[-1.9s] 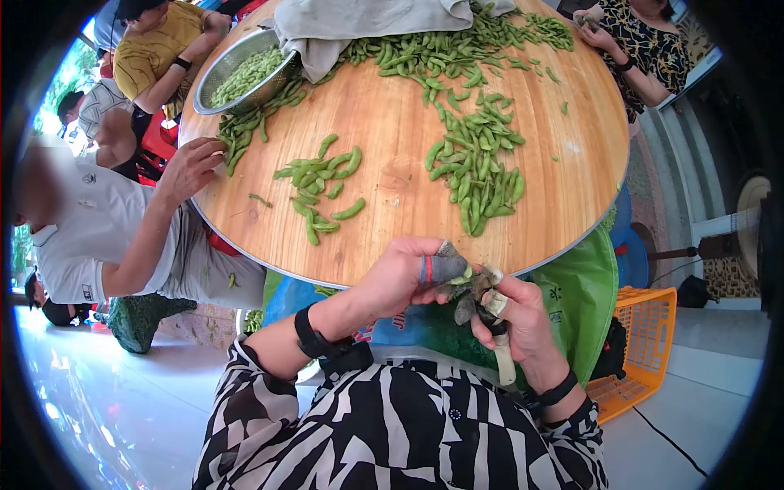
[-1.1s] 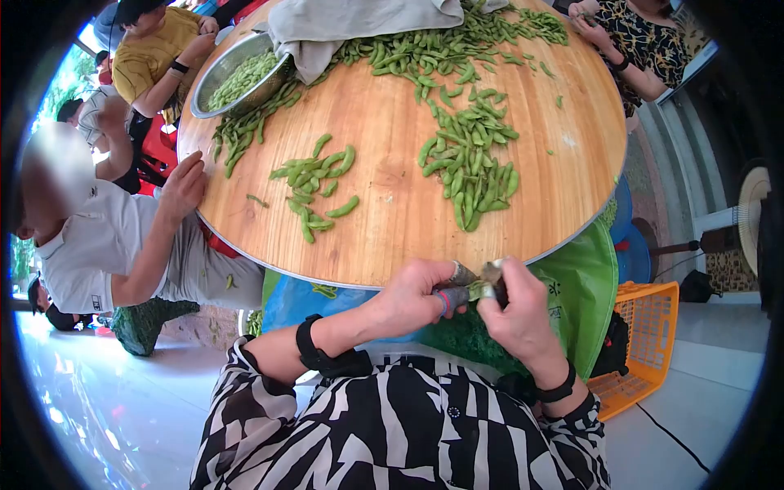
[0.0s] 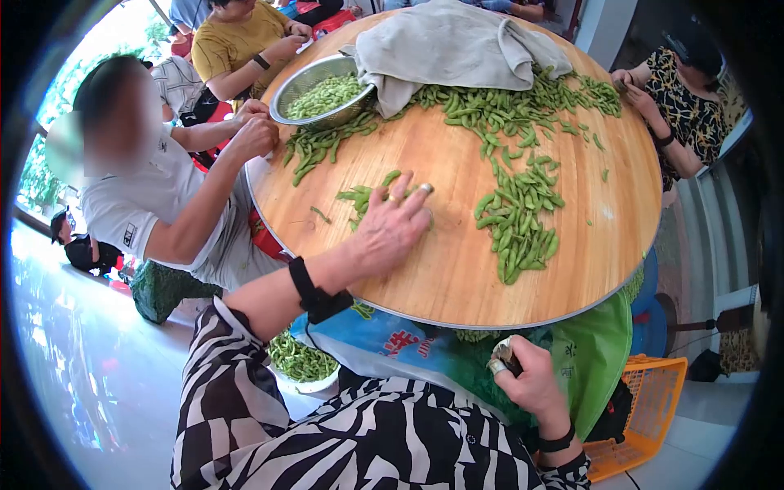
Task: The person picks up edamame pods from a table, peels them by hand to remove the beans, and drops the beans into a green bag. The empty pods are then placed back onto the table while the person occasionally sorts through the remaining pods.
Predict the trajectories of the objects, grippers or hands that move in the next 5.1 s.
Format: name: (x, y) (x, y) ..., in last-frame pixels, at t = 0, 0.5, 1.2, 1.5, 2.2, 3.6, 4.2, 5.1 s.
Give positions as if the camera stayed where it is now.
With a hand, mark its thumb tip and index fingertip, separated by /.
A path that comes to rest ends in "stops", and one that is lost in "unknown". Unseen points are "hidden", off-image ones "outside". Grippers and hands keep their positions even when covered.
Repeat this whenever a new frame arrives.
small knife with cream handle: (513, 364) (509, 366) (543, 381) (536, 381) (521, 376) (519, 378) (518, 381) (541, 337)
pile of empty edamame pods: (370, 202) (282, 243) hidden hidden hidden hidden hidden hidden
handful of edamame pods: (523, 246) (523, 246) (531, 236) (468, 206) (457, 214) (466, 217) stops
left hand: (408, 230)/(421, 213) (278, 251)/(277, 238) (547, 274)/(566, 258) (470, 259)/(504, 242) (494, 255)/(502, 243) (498, 311)/(500, 296) (508, 308)/(508, 298) (490, 330)/(499, 317)
right hand: (498, 368)/(504, 357) (494, 371)/(502, 360) (561, 337)/(549, 327) (563, 334)/(539, 324) (538, 327)/(521, 302) (531, 326)/(511, 302) (527, 329)/(514, 301) (519, 334)/(534, 314)

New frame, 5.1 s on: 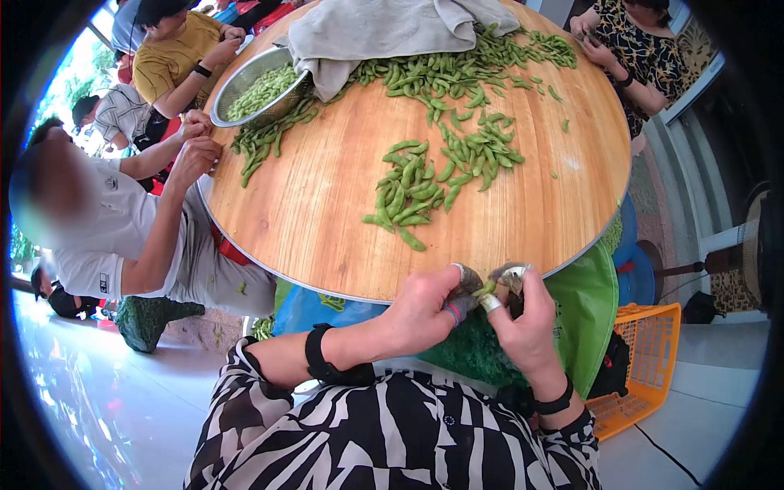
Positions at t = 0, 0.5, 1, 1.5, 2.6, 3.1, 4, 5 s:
small knife with cream handle: (516, 304) (501, 320) (502, 348) (491, 344) (498, 360) (495, 361) (492, 321) (556, 327)
green edamame pod: (413, 240) (413, 240) (418, 246) (474, 271) (473, 290) (478, 288) (469, 308) hidden
left hand: (459, 304)/(467, 288) (302, 325)/(311, 304) (403, 250)/(420, 234) (464, 278)/(470, 266) (452, 301)/(466, 280) (459, 304)/(479, 282) (457, 313)/(468, 308) (271, 324)/(260, 320)
right hand: (492, 303)/(503, 281) (487, 323)/(489, 306) (503, 301)/(485, 295) (494, 292)/(474, 261) (496, 303)/(471, 280) (495, 308)/(473, 279) (480, 320)/(488, 302) (542, 320)/(545, 311)

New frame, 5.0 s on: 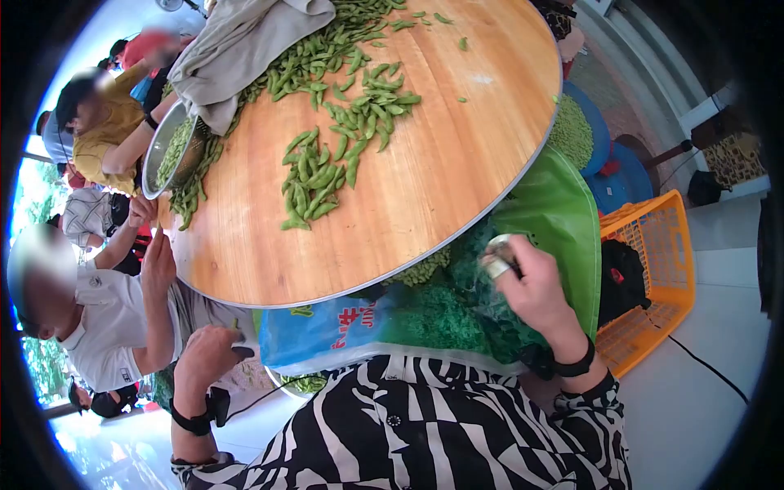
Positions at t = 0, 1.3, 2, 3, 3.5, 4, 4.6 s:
small knife with cream handle: (513, 267) (403, 309) (407, 317) (416, 330) (427, 312) (423, 317) (433, 307)
green edamame pod: hidden (348, 231) (362, 232) (368, 250) (379, 237) (380, 265) hidden
left hand: (243, 352)/(233, 351) (328, 248)/(324, 223) (337, 245)/(326, 221) (353, 269)/(354, 242) (360, 255)/(372, 265) (372, 277)/(372, 251) (389, 284)/(387, 246)
right hand: (492, 264)/(493, 253) (378, 246)/(357, 221) (382, 246)/(355, 224) (388, 258)/(362, 240) (398, 255)/(375, 239) (394, 255)/(385, 259) (398, 272)/(399, 272)

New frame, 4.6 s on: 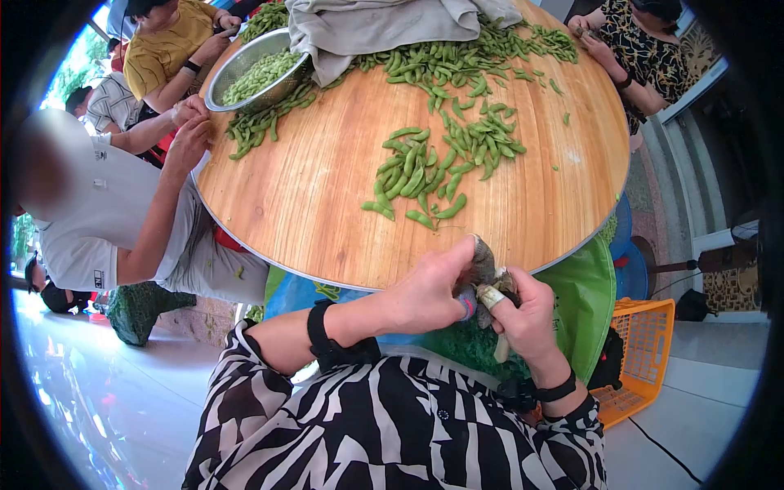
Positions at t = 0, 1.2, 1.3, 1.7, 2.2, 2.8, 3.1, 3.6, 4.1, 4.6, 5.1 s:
small knife with cream handle: (506, 331) (523, 311) (525, 313) (523, 292) (514, 329) (485, 351) (497, 350) (494, 330) (502, 330) stops
green edamame pod: (419, 218) (419, 218) (419, 218) (419, 218) (419, 218) (419, 218) (426, 221) (467, 243) (480, 244) (474, 250) (482, 241)
left hand: (471, 301)/(485, 268) (484, 282)/(495, 279) (483, 287)/(495, 281) (472, 287)/(495, 276) (477, 295)/(494, 270) (366, 249)/(379, 233) (416, 239)/(421, 222) (455, 255)/(459, 228) (465, 256)/(468, 223) (459, 258)/(466, 238) (470, 254)/(477, 231)
right hand: (486, 293)/(485, 293) (507, 273)/(507, 269) (508, 278)/(506, 274) (499, 286)/(500, 281) (499, 282)/(493, 265) (490, 290)/(470, 282) (502, 290)/(475, 278) (495, 275)/(476, 243) (501, 274)/(483, 238) (498, 274)/(475, 244) (498, 270)/(482, 235)

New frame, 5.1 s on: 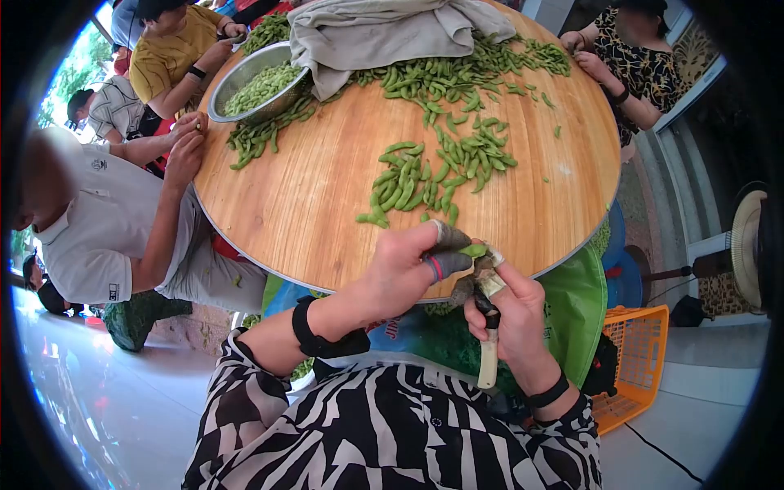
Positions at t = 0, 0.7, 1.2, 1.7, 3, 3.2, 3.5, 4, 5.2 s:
small knife with cream handle: (490, 339) (489, 340) (510, 297) (504, 308) (507, 335) (497, 331) (493, 336) (491, 333) (500, 306)
green edamame pod: (473, 250) (472, 253) (474, 266) (478, 275) hidden hidden hidden hidden hidden
green edamame pod: hidden (379, 217) (379, 217) (379, 217) (377, 207) (435, 233) (470, 257) (468, 263) (474, 277)
left hand: (460, 262)/(467, 240) (466, 267)/(469, 249) (454, 268)/(456, 268) (462, 278)/(464, 280) (378, 204)/(372, 191) (429, 232)/(434, 232) (452, 266)/(470, 249) (449, 262)/(465, 258) (459, 274)/(461, 291)
right hand: (487, 278)/(472, 244) (487, 276)/(473, 245) (481, 278)/(490, 251) (478, 291)/(483, 272) (484, 294)/(473, 285) (490, 280)/(470, 250) (492, 276)/(467, 248) (484, 286)/(469, 252) (464, 292)/(473, 271)

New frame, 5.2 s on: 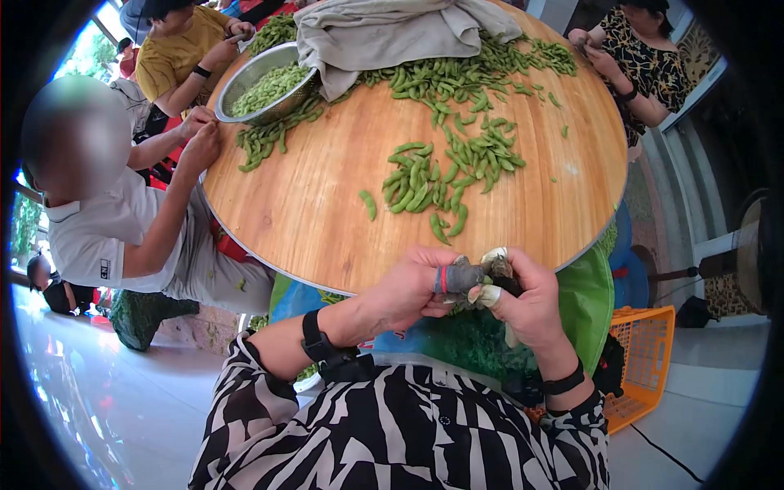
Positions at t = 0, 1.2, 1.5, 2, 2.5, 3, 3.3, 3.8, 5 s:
small knife with cream handle: (510, 306) (513, 333) (508, 337) (494, 341) (497, 342) (497, 349) (495, 347) (498, 332) (501, 320)
green edamame pod: (369, 203) (369, 203) (372, 201) (476, 256) (479, 265) (477, 268) (477, 260) (481, 257) (475, 304)
left hand: (469, 274)/(471, 291) (338, 227)/(331, 218) (364, 208)/(359, 192) (462, 269)/(460, 247) (465, 278)/(462, 251) (455, 275)/(468, 260) (463, 279)/(472, 253) (465, 260)/(464, 255) (450, 312)/(475, 301)
right hand: (475, 292)/(483, 271) (514, 281)/(485, 270) (507, 290)/(484, 269) (495, 280)/(471, 249) (497, 285)/(475, 257) (495, 284)/(470, 260) (495, 281)/(473, 255) (491, 282)/(479, 264) (487, 321)/(493, 303)

